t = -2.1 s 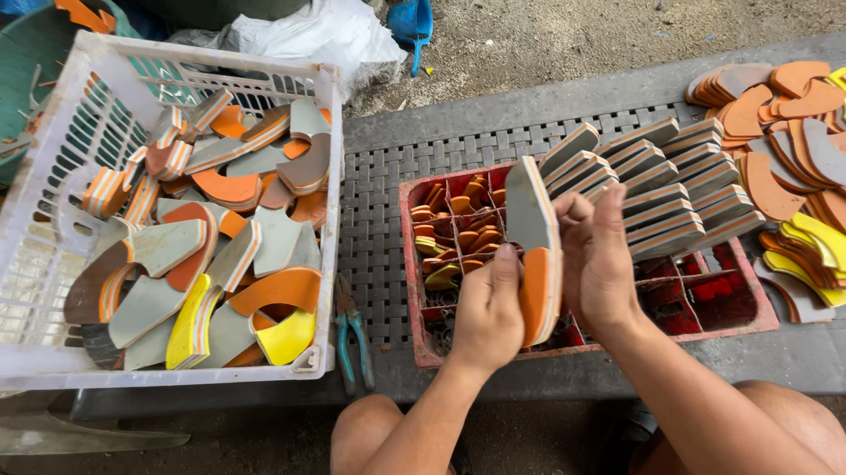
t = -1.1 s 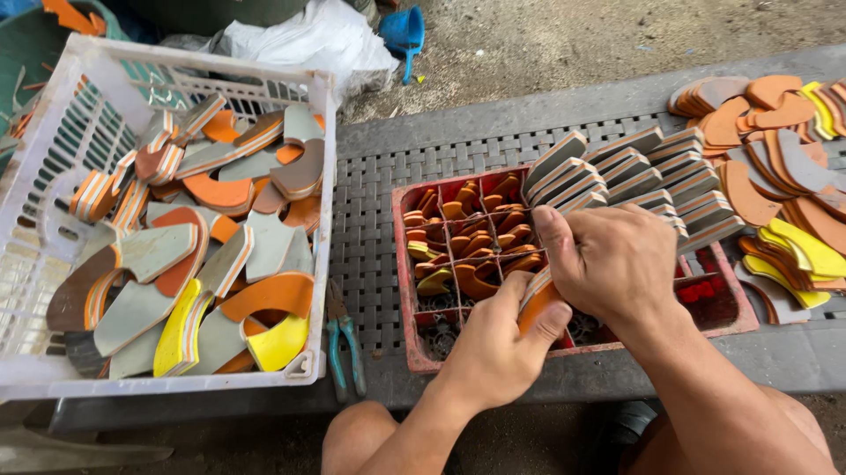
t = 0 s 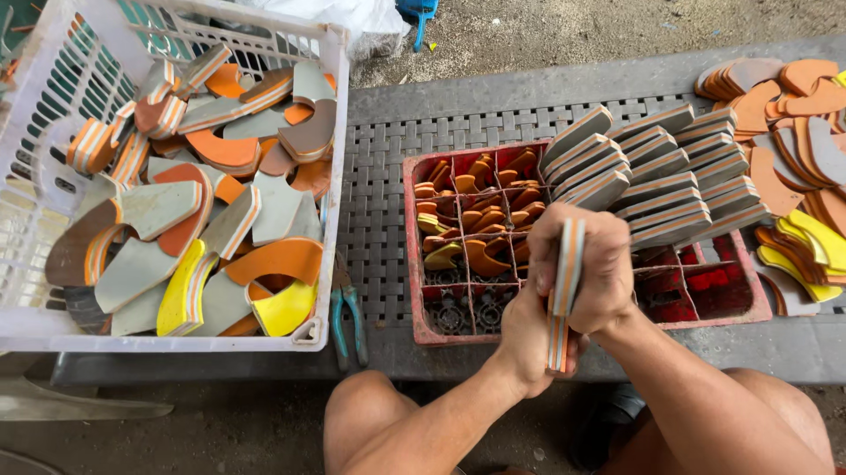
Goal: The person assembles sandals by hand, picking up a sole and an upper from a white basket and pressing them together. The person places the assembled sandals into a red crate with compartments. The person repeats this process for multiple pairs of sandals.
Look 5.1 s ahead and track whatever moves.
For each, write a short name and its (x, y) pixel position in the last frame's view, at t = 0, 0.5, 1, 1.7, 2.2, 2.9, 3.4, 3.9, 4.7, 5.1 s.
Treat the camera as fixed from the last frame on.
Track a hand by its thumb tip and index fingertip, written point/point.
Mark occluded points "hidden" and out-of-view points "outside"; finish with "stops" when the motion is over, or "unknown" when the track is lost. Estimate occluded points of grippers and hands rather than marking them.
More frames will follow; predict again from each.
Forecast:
gray layered piece with orange end: (564, 293) (519, 252) (517, 251) (173, 129) (236, 108) stops
gray layered piece with striped edge: (670, 231) (670, 231) (670, 231) (670, 231) (670, 231) (683, 245) (732, 245) (475, 193) (354, 198) (387, 205)
left hand: (538, 272)/(575, 312) (495, 253)/(539, 262) (512, 256)/(551, 260) (159, 138)/(94, 127) (451, 233)/(424, 218) (509, 248)/(490, 250) (595, 255)/(587, 220) (467, 215)/(453, 178) (412, 211)/(405, 180) (427, 218)/(423, 197)
right hand: (626, 255)/(541, 265) (547, 264)/(527, 242) (534, 269)/(523, 243) (579, 234)/(579, 209) (654, 217)/(665, 206) (680, 238)/(694, 219) (710, 219)/(749, 209) (581, 233)/(583, 219) (444, 278)/(449, 269) (444, 247)/(450, 240)

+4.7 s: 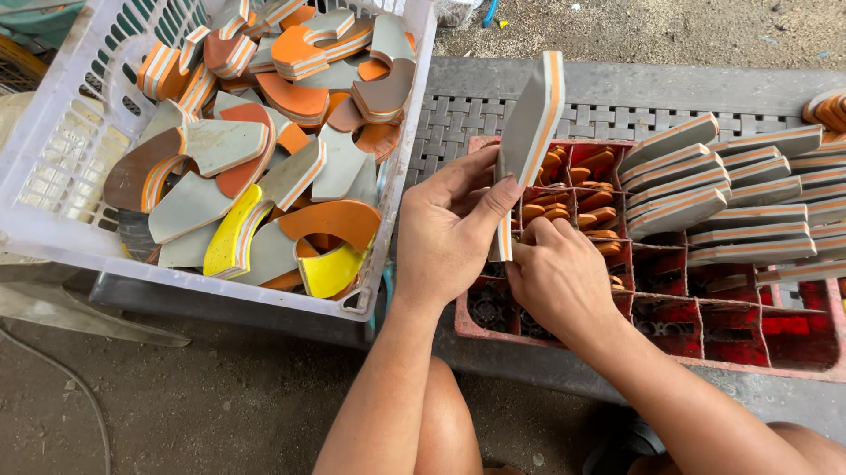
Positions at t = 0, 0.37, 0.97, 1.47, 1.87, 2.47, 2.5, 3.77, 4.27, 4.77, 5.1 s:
gray layered piece with striped edge: (526, 152) (550, 168) (729, 240) (750, 246) (751, 251) (749, 256) (749, 256) (751, 249) (838, 256) outside (824, 221)
curved yellow piece: hidden hidden (673, 237) (640, 287) (636, 295) (633, 295) (634, 295) (634, 290) (648, 306) (661, 304) (663, 265)
left hand: (517, 184)/(510, 148) (528, 194)/(522, 171) (616, 255)/(625, 249) (628, 270)/(626, 231) (629, 268)/(628, 235) (630, 267)/(628, 235) (630, 268)/(629, 235) (631, 264)/(631, 228) (659, 273)/(664, 211) (672, 296)/(666, 248) (668, 294)/(671, 257)
right hand: (511, 263)/(518, 254) (522, 230)/(531, 224) (690, 249)/(692, 188) (647, 288)/(643, 239) (644, 287)/(629, 245) (638, 293)/(628, 250) (640, 291)/(629, 248) (642, 279)/(625, 239) (662, 279)/(645, 237) (675, 259)/(662, 226) (675, 261)/(661, 231)

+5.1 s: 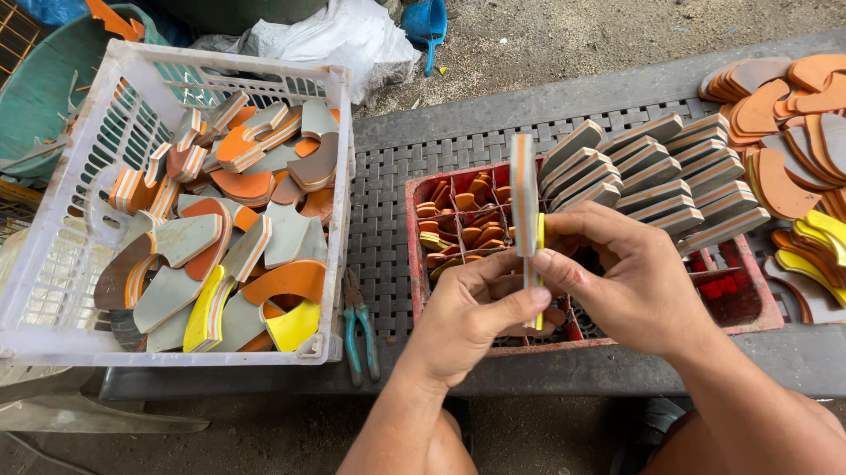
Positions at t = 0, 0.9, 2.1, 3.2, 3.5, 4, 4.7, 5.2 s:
gray layered piece with striped edge: (526, 227) (554, 195) (546, 195) (568, 192) (586, 169) (674, 144) (661, 148) (667, 149)
curved yellow piece: (541, 267) hidden hidden (549, 254) (565, 234) (648, 213) (644, 220) (648, 222)
left hand: (542, 291)/(552, 257) (546, 290)/(551, 272) (570, 307)/(539, 235) (548, 286)/(529, 293) (491, 293)/(468, 245) (450, 280)/(438, 275) (450, 263)/(439, 259) (451, 271)/(451, 261)
right hand: (545, 261)/(537, 237) (595, 219)/(588, 209) (576, 244)/(581, 222) (557, 230)/(553, 198) (584, 200)/(575, 171) (652, 171)/(646, 143) (644, 174)/(638, 153) (649, 177)/(640, 153)

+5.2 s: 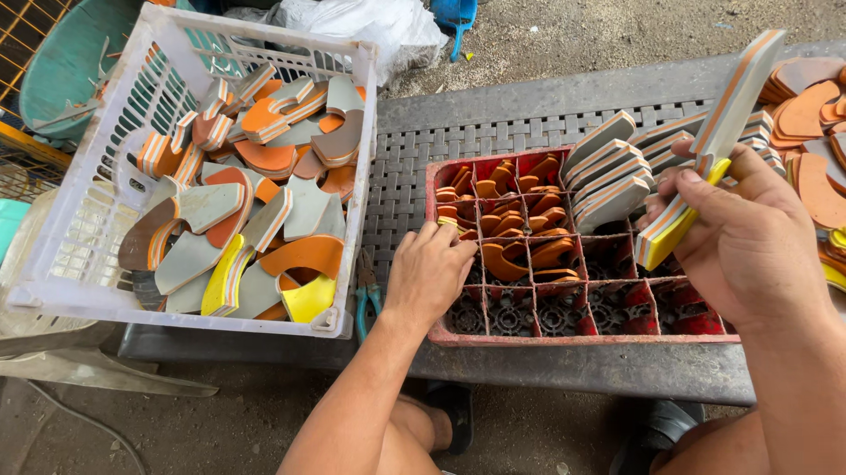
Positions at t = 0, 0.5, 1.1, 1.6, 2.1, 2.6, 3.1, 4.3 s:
gray layered piece with striped edge: (711, 145) (702, 150) (671, 159) (653, 198) (648, 218) (679, 212) (631, 189) (619, 197)
curved yellow piece: (683, 220) (676, 225) (655, 228) (647, 276) hidden hidden hidden hidden
curved yellow piece: hidden hidden hidden (468, 259) (586, 290) (600, 243) (594, 246) (585, 248)
left hand: (471, 258)/(471, 249) (473, 261)/(467, 254) (463, 259)/(466, 247) (465, 257)/(458, 248) (568, 240)/(549, 233) (611, 269)/(600, 221) (599, 270)/(591, 224) (590, 269)/(584, 227)
right hand: (689, 173)/(681, 148) (681, 178)/(681, 158) (660, 180)/(653, 162) (604, 221)/(609, 210) (588, 247)/(581, 232) (607, 216)/(609, 208) (622, 218)/(613, 198) (596, 229)/(585, 212)

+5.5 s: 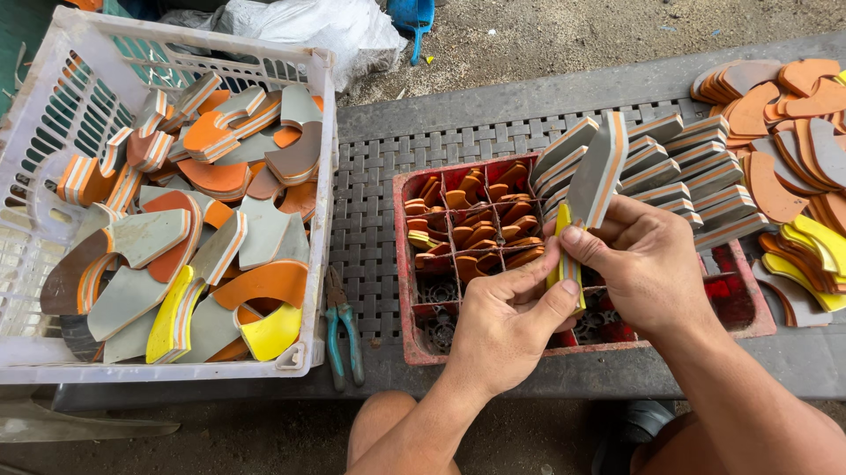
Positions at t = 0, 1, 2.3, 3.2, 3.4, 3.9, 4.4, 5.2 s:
gray layered piece with striped edge: (591, 205) (614, 187) (613, 303) (566, 216) (543, 197) (540, 195) (550, 196) (304, 184)
curved yellow piece: hidden hidden hidden (568, 268) (558, 237) (563, 224) hidden hidden
curved yellow piece: (562, 253) (568, 257) (580, 340) (542, 263) (529, 249) (535, 249) (544, 249) (317, 213)
left hand: (570, 284)/(562, 246) (556, 271)/(552, 258) (535, 266)/(595, 295) (564, 318)/(539, 275) (560, 290)/(526, 269) (573, 286)/(540, 294) (575, 282)/(532, 253) (314, 253)/(276, 244)
right hand: (563, 232)/(557, 217) (588, 224)/(571, 207) (708, 215)/(572, 267) (590, 233)/(579, 199) (555, 250)/(568, 234) (564, 239)/(582, 237) (558, 227)/(554, 217) (601, 240)/(602, 219)

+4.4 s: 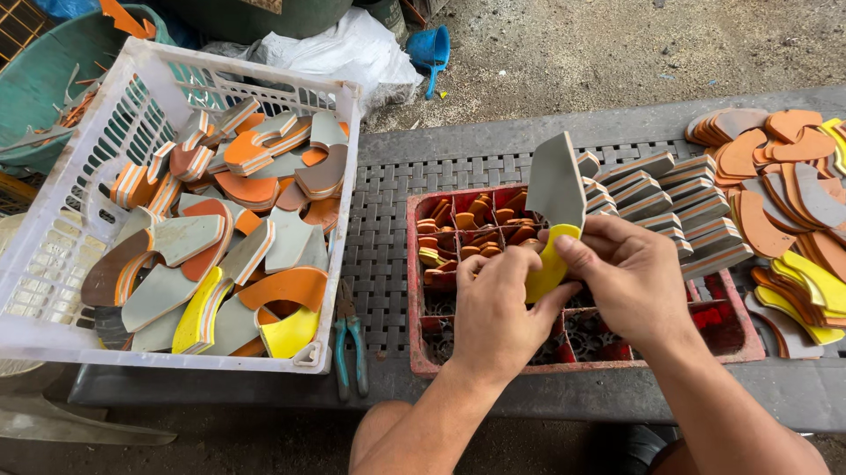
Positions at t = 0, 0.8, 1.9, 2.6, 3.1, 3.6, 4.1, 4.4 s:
gray layered piece with striped edge: (556, 215) (331, 196) (174, 171) stops
curved yellow piece: (550, 263) (341, 223) (159, 194) stops
gray layered piece with striped edge: hidden hidden (644, 263) (647, 298) (428, 216) (431, 211) (448, 220) (466, 237)
left hand: (578, 292)/(540, 265) (341, 256)/(306, 247) (538, 303)/(524, 291) (600, 313)/(577, 248) (440, 227)/(439, 206) (446, 230)/(447, 207) (453, 233)/(456, 218) (469, 234)/(492, 240)
right hand: (564, 242)/(560, 234) (602, 256)/(604, 238) (659, 255)/(691, 260) (678, 290)/(679, 289) (545, 281)/(527, 268) (484, 290)/(481, 283) (478, 286)/(477, 277) (529, 224)/(542, 212)

